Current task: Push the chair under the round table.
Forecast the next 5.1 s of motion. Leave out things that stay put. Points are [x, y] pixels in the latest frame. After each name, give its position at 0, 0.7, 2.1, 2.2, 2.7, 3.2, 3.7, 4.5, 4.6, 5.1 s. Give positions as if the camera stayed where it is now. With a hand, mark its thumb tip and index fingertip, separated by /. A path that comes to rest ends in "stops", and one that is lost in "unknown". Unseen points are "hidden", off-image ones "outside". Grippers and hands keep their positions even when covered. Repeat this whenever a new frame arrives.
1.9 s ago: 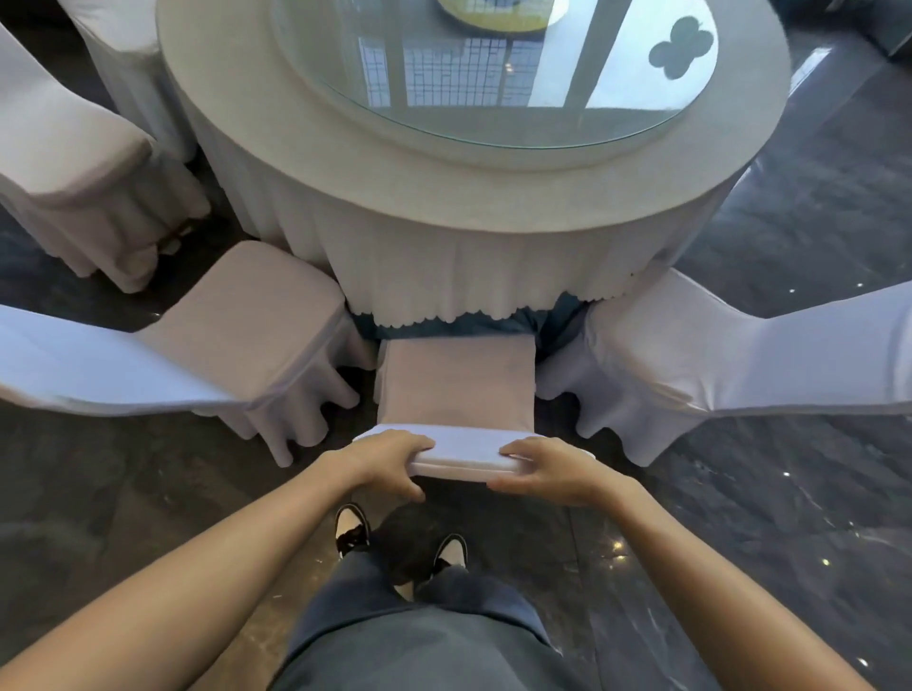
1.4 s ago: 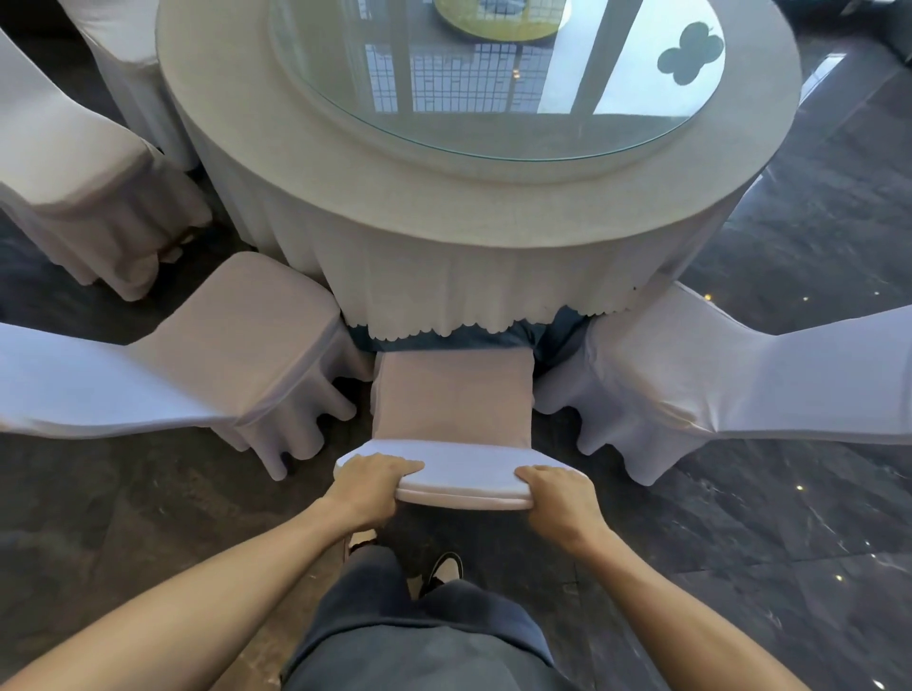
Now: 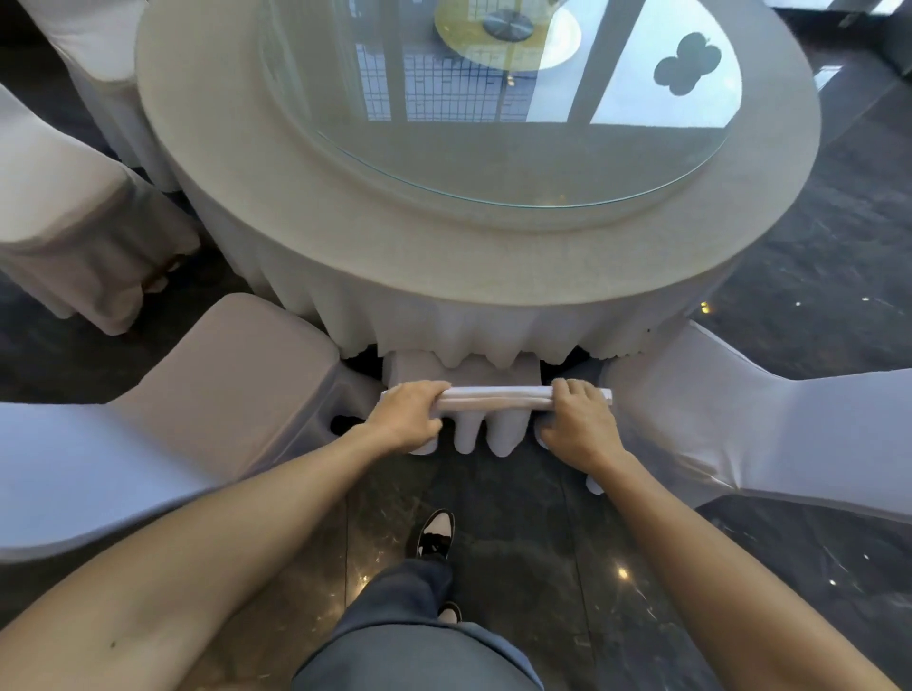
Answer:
white covered banquet chair: [192, 413] [192, 413] [215, 394] [229, 381] [291, 344] [292, 353] [283, 354] [308, 339] stops
left hand: [436, 420]/[450, 388] [197, 482]/[212, 405] outside outside/[7, 411] [147, 366]/[181, 358] [168, 385]/[191, 370] [157, 398]/[181, 388] [405, 406]/[412, 378] [467, 409]/[469, 375] [812, 410]/[814, 331]
right hand: [549, 426]/[553, 399] [318, 478]/[338, 409] [11, 491]/[26, 467] [62, 464]/[72, 449] [256, 379]/[259, 371] [250, 398]/[262, 385] [261, 400]/[264, 380] [493, 442]/[511, 404] [555, 454]/[573, 411] [899, 454]/outside

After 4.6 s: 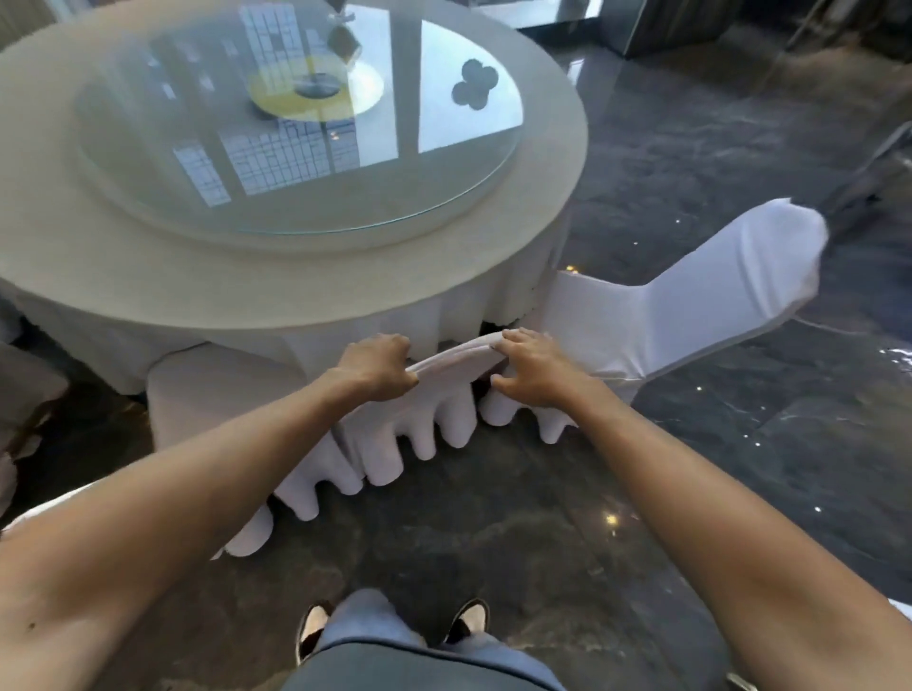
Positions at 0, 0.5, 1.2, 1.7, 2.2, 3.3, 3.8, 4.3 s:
white covered banquet chair: [634, 328] [634, 328] [634, 328] [614, 333] [601, 329] [542, 314] [550, 315] [557, 311]
left hand: [414, 374]/[404, 352] [640, 275]/[618, 224] [775, 235]/[735, 203] [845, 256]/[782, 250] [789, 279]/[763, 251] [607, 285]/[611, 271] [608, 290]/[614, 276] [612, 293]/[619, 280]
right hand: [493, 375]/[493, 342] [695, 278]/[711, 226] [792, 215]/[789, 192] [818, 225]/[792, 231] [794, 238]/[785, 238] [657, 264]/[649, 265] [658, 269]/[649, 272] [655, 275]/[645, 275]

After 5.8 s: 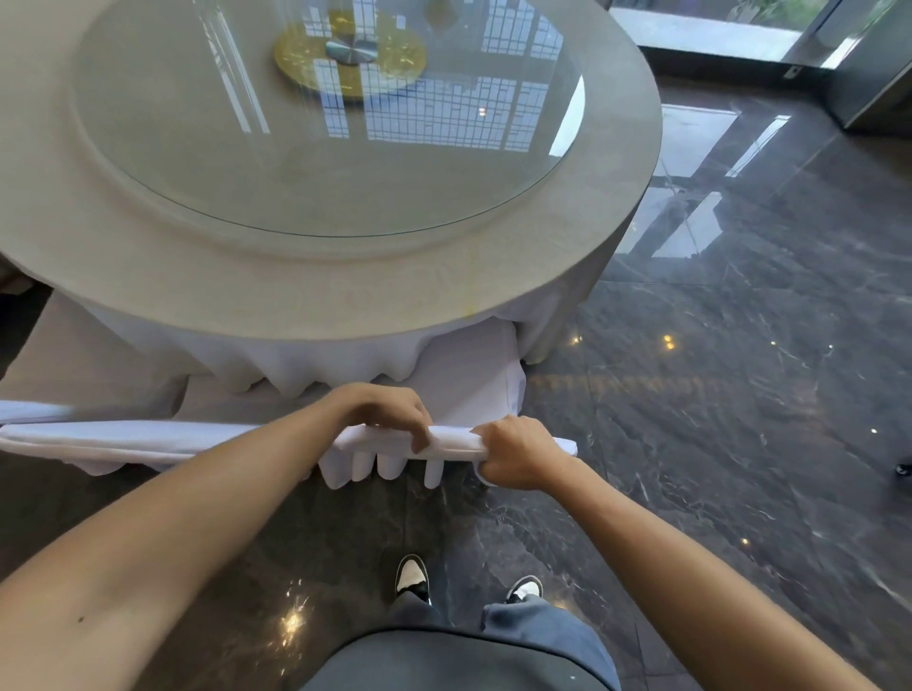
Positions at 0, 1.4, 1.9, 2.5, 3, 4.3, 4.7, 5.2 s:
white covered banquet chair: [456, 413] [696, 242] hidden hidden hidden hidden hidden hidden
white covered banquet chair: hidden [584, 5] [584, 5] [584, 5] [584, 5] [554, 12] [532, 6] [513, 13]
left hand: [417, 450]/[426, 450] [785, 161]/[752, 138] [766, 84]/[739, 79] outside outside outside outside outside
right hand: [489, 465]/[486, 459] [809, 180]/[816, 153] [793, 92]/[791, 83] [752, 2]/[746, 9] outside outside outside outside

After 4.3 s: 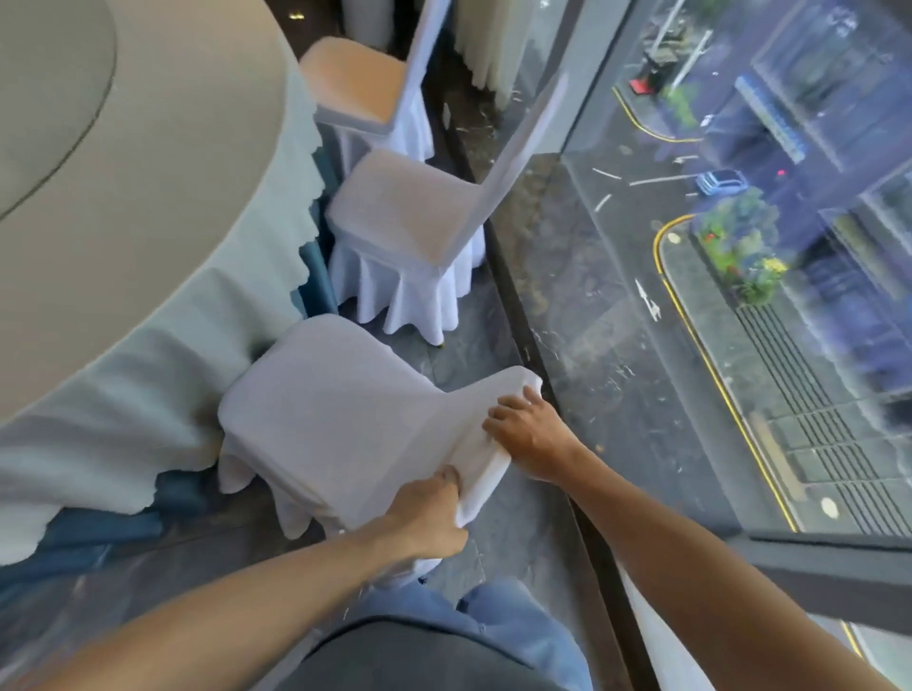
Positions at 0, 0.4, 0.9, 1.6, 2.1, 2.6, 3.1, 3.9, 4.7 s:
white covered banquet chair: [378, 435] [374, 385] [345, 354] [304, 330] [305, 325] [320, 337] stops
white covered banquet chair: [428, 221] [428, 221] [428, 221] [428, 221] [428, 221] [428, 221] [464, 175] [409, 156] [358, 151]
left hand: [453, 522]/[450, 485] [478, 407]/[467, 386] [451, 313]/[429, 289] [387, 258]/[374, 241] [395, 234]/[379, 231] [496, 110]/[448, 108] [561, 126]/[530, 129] [471, 95]/[466, 88] [395, 71]/[378, 69]
right hand: [516, 441]/[504, 438] [507, 347]/[497, 343] [463, 259]/[440, 266] [390, 211]/[376, 212] [401, 188]/[389, 193] [474, 92]/[448, 78] [567, 95]/[536, 93] [491, 53]/[478, 67] [394, 37]/[386, 42]

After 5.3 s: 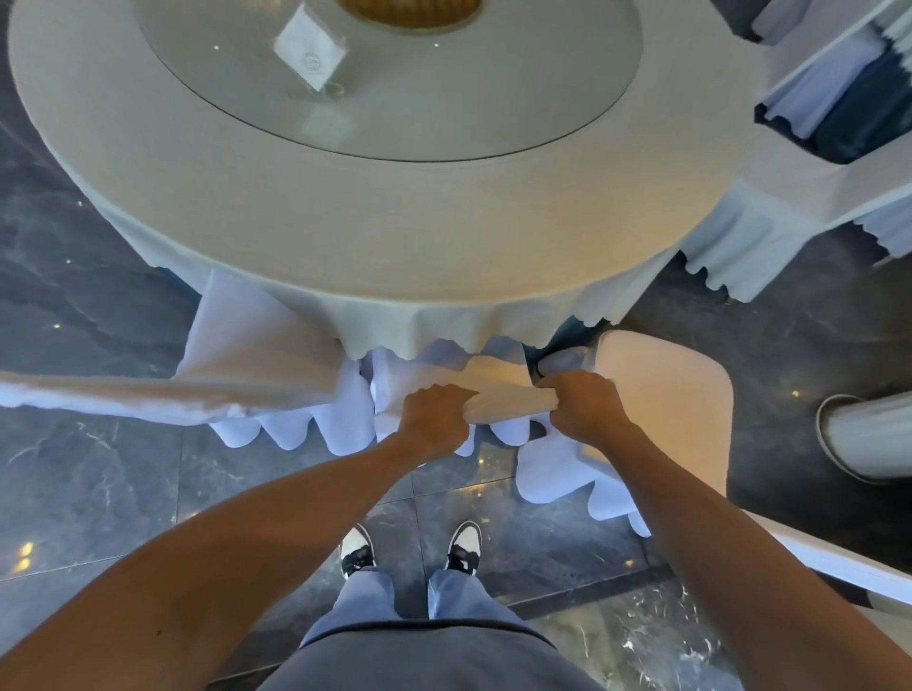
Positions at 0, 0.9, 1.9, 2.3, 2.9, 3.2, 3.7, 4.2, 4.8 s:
white covered banquet chair: [470, 392] [458, 389] [434, 393] [441, 392] [441, 392] [461, 389] [436, 394] stops
white covered banquet chair: [670, 435] [670, 435] [670, 435] [670, 435] [670, 435] [670, 435] [670, 435] [664, 448] [662, 390]
left hand: [465, 407]/[478, 393] [430, 402]/[446, 385] [187, 403]/[200, 394] [225, 414]/[240, 410] [252, 418]/[266, 407] [444, 421]/[452, 376] [766, 516]/[750, 439] [795, 566]/[798, 526] [760, 428]/[787, 425]
right hand: [549, 405]/[537, 381] [531, 397]/[517, 378] [411, 408]/[411, 398] [412, 403]/[413, 393] [425, 412]/[416, 394] [505, 411]/[513, 380] [799, 476]/[823, 436] [883, 599]/[877, 549] [861, 470]/[852, 466]

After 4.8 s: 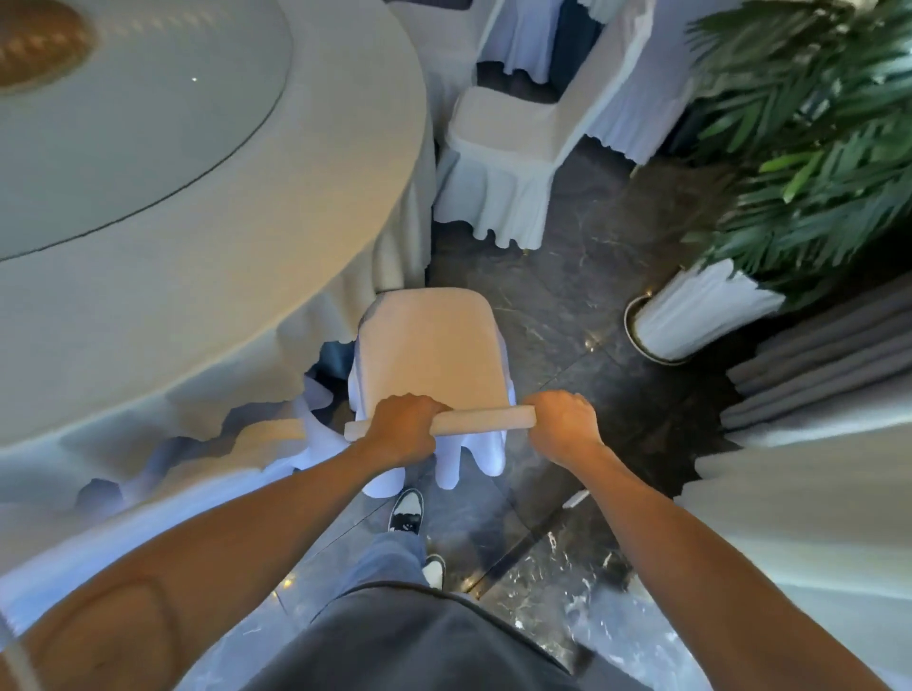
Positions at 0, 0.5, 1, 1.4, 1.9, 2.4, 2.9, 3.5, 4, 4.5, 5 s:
white covered banquet chair: [435, 385] [400, 361] [390, 358] [393, 360] [390, 366] [393, 363] [390, 363] [378, 406] [378, 406] hidden hidden
left hand: [423, 434]/[457, 414] [378, 385]/[396, 366] [385, 375]/[400, 361] [391, 369]/[406, 348] [370, 384]/[381, 358] [380, 377]/[387, 355] [420, 375]/[401, 365] [527, 245]/[506, 252] [585, 121]/[561, 124] [608, 16]/[580, 5] [656, 21]/[627, 18]
right hand: [537, 425]/[532, 424] [479, 351]/[471, 356] [480, 329]/[468, 333] [481, 328]/[469, 329] [475, 342]/[451, 334] [484, 329]/[470, 329] [488, 333]/[466, 332] [579, 219]/[561, 227] [625, 106]/[613, 111] [627, 1]/outside [659, 7]/outside

